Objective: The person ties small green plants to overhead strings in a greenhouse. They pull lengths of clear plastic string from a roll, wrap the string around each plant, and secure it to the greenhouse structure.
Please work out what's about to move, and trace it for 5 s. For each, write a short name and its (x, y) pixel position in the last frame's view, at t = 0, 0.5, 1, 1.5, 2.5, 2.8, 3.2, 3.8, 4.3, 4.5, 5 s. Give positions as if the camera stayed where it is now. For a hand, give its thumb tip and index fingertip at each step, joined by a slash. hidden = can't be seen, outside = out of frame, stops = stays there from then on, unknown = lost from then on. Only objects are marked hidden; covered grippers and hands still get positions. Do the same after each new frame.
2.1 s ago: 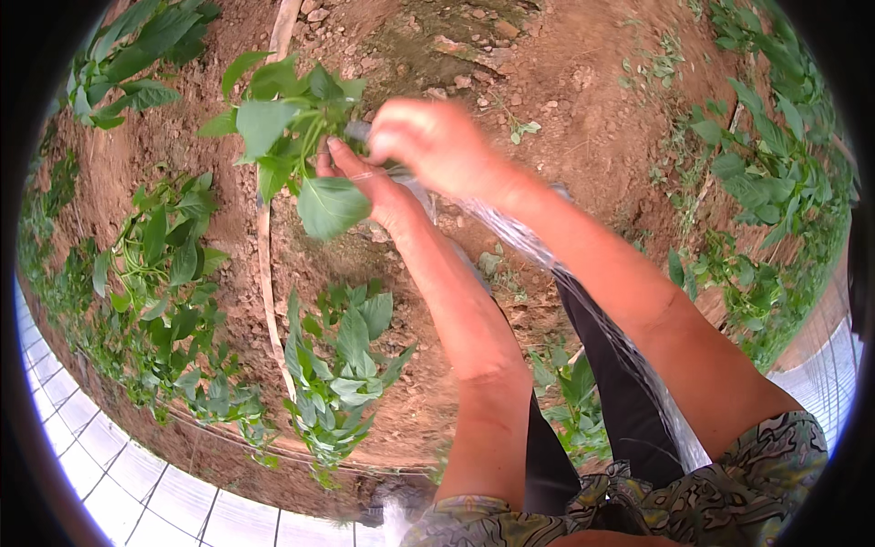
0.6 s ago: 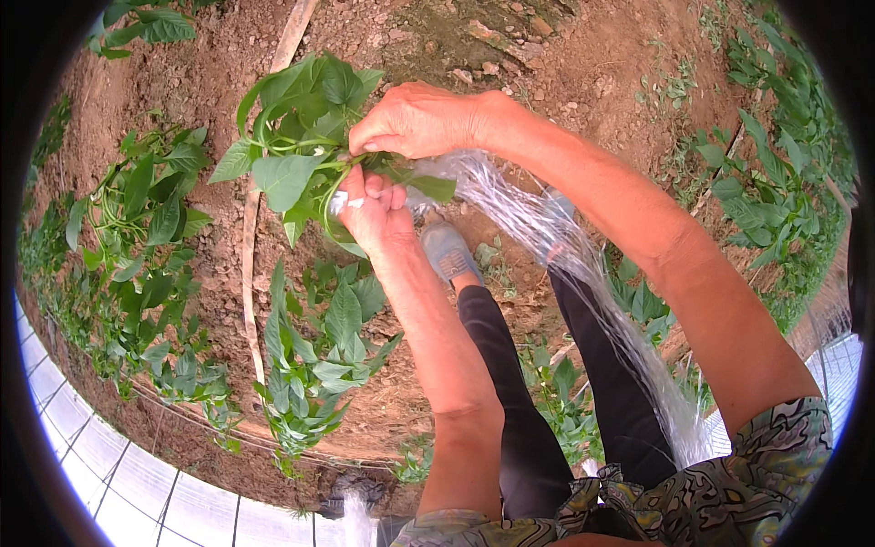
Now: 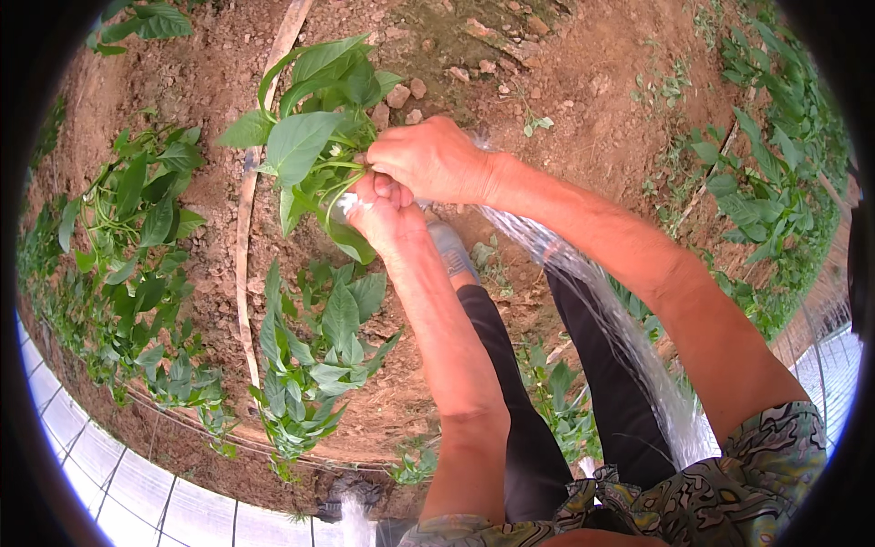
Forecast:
bundle of clear plastic strings: (536, 238) (529, 231) (524, 226) (535, 243) (533, 229) (535, 232) (529, 242) (515, 215) (513, 217) (514, 217) (512, 225)
left hand: (365, 163)/(370, 179) (362, 168)/(363, 169) (356, 171)/(366, 176) (357, 172)/(365, 179) (357, 174)/(360, 179) (358, 169)/(363, 190) (358, 174)/(366, 182) (346, 162)/(344, 161) (350, 170)/(349, 173) (350, 168)/(351, 172) (344, 171)/(346, 178)
right hand: (384, 174)/(385, 166) (381, 157)/(379, 153) (384, 162)/(365, 167) (385, 175)/(369, 174) (389, 169)/(377, 165) (385, 179)/(382, 169) (374, 163)/(376, 162) (347, 147)/(350, 143) (363, 159)/(363, 154) (372, 157)/(370, 157) (369, 160)/(354, 163)

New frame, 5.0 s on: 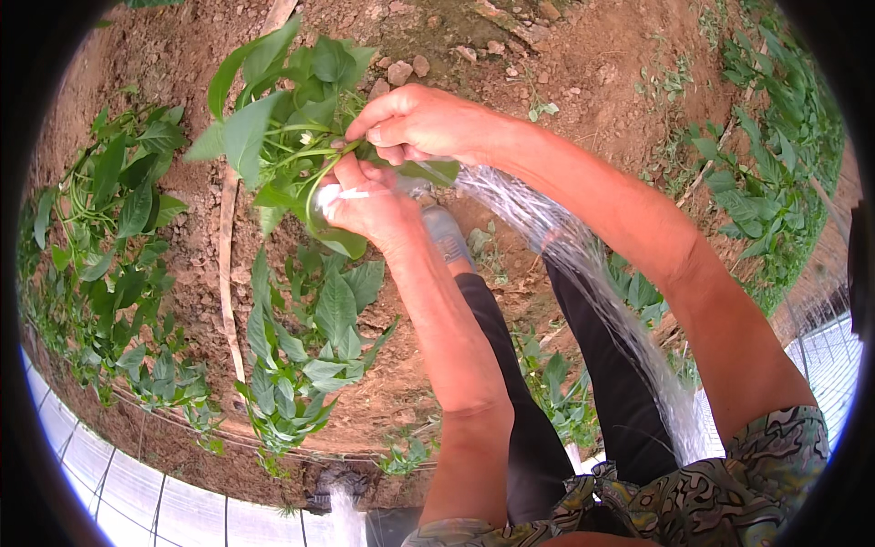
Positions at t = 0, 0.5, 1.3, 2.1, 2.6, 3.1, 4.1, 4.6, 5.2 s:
bundle of clear plastic strings: (526, 212) (532, 213) (524, 211) (524, 219) (520, 217) (515, 211) (515, 207) stops
single clear plastic string: (356, 95) (364, 109) hidden hidden hidden hidden hidden hidden (353, 148)
left hand: (344, 148)/(346, 156) (360, 147)/(356, 148) (347, 154)/(349, 155) (345, 154)/(344, 153) (339, 165)/(346, 175) (340, 155)/(340, 151) (339, 153)/(339, 153) (351, 166)/(356, 181) (342, 163)/(346, 171)
right hand: (374, 136)/(356, 140) (386, 108)/(371, 115) (391, 151)/(363, 149) (366, 143)/(358, 146) (373, 134)/(361, 141) (351, 139)/(345, 154) (379, 136)/(365, 133) (376, 161)/(378, 158) (361, 151)/(370, 154)

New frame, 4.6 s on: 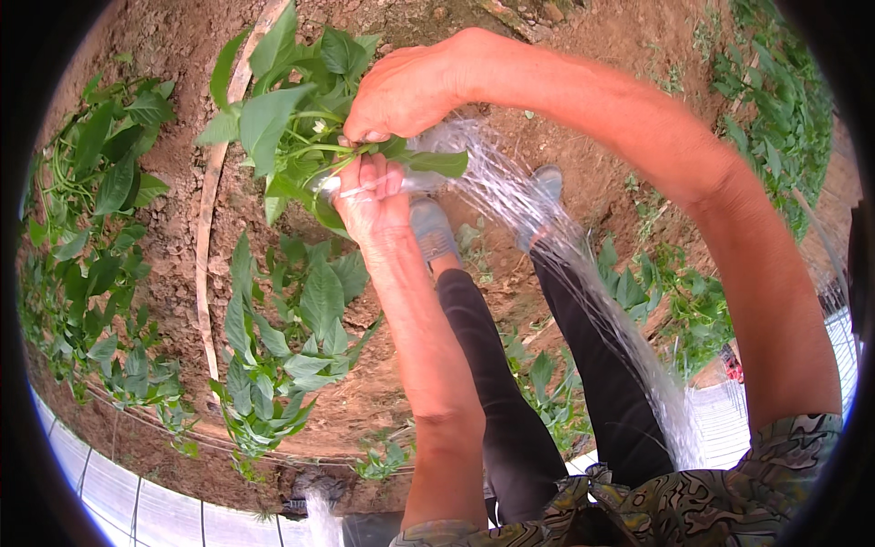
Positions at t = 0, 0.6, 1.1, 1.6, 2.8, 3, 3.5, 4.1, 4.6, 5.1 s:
bundle of clear plastic strings: (513, 194) (513, 193) (527, 209) (523, 210) (530, 202) (526, 204) (526, 211) (520, 207) (519, 201) (512, 197)
single clear plastic string: hidden (354, 126) (395, 173) (377, 140) (397, 117) (392, 114) (383, 114) (384, 125) stops
left hand: (349, 146)/(353, 162) (340, 142)/(344, 149) (395, 192)/(400, 196) (456, 203)/(460, 213) (355, 118)/(359, 127) (354, 118)/(358, 130) (352, 116)/(354, 123) (375, 109)/(359, 108) (376, 124)/(362, 128) (383, 129)/(371, 121)
right hand: (379, 139)/(380, 138) (363, 129)/(371, 134) (388, 157)/(391, 170) (380, 154)/(382, 158) (433, 134)/(402, 111) (423, 139)/(389, 108) (424, 146)/(430, 136) (397, 127)/(400, 147) (386, 113)/(403, 134) (374, 105)/(398, 139)

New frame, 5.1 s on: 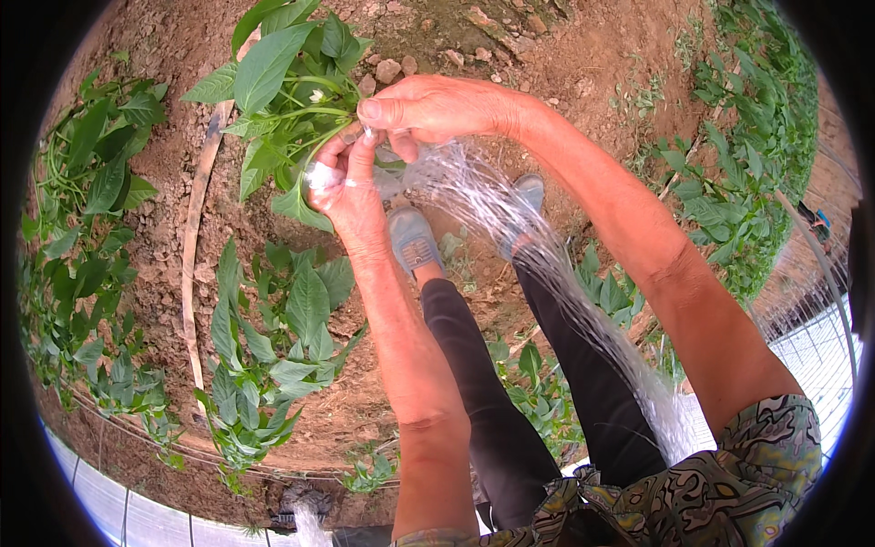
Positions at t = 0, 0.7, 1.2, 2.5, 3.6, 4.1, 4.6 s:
bundle of clear plastic strings: (495, 202) (503, 208) (527, 284) hidden hidden hidden hidden
single clear plastic string: (366, 129) (450, 126) (607, 396) hidden hidden hidden hidden
left hand: (370, 135)/(359, 128) (329, 153)/(330, 150) (301, 167)/(298, 171) unknown
right hand: (363, 110)/(384, 146) (525, 118)/(484, 108) (614, 389)/(609, 398) unknown

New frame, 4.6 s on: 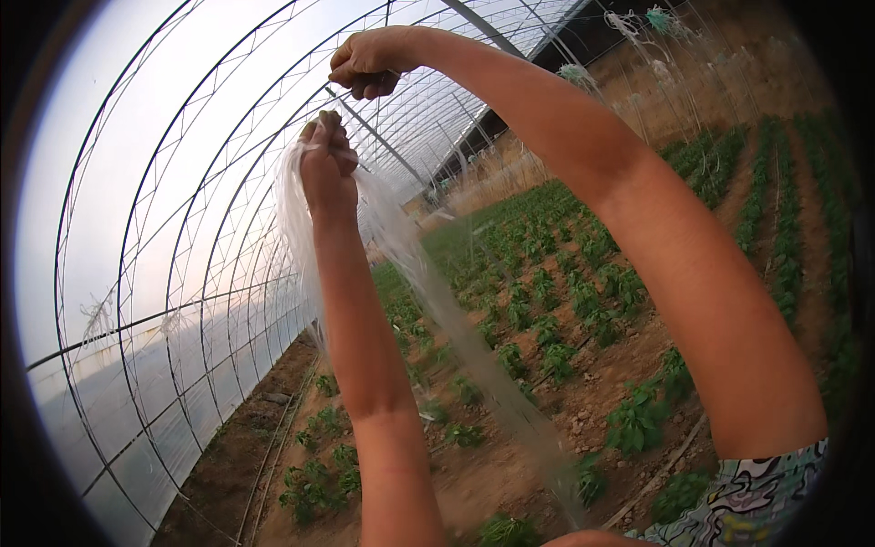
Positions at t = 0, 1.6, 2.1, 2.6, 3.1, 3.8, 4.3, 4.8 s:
bundle of clear plastic strings: (424, 280) outside hidden hidden hidden hidden hidden hidden
left hand: (324, 117)/(332, 114) (325, 546)/outside outside unknown
right hand: (331, 79)/(346, 86) (562, 500)/(550, 501) outside outside outside unknown

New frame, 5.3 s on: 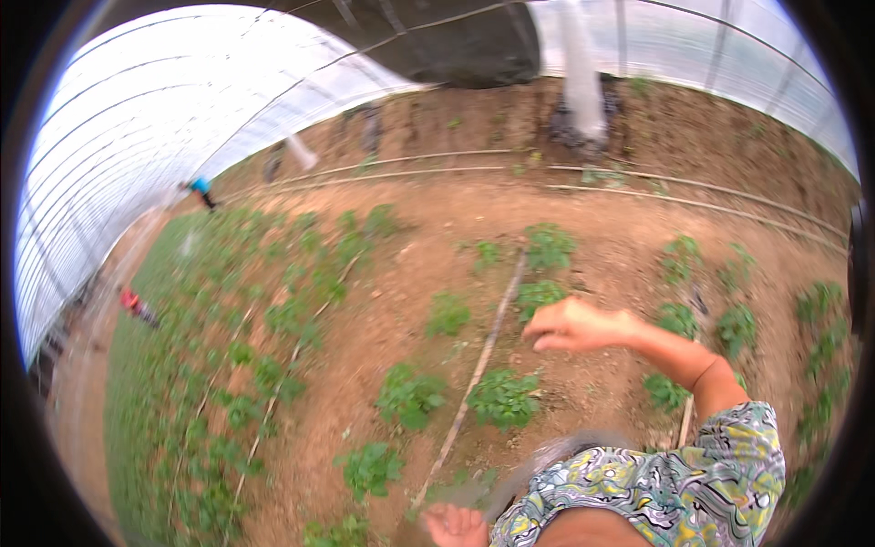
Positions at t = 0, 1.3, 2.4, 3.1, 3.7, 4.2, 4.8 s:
bundle of clear plastic strings: (547, 454) (510, 493) (634, 476) (641, 544) outside outside outside
left hand: (423, 514)/(438, 515) outside (547, 430)/(538, 454) (613, 493)/(607, 494) (599, 509)/(591, 517) (589, 487)/(587, 496) (595, 538)/(589, 542)
right hand: (545, 354)/(536, 340) (647, 444)/(649, 439) (686, 543)/(664, 484) (629, 486)/(619, 486) (617, 538)/(616, 532) outside outside

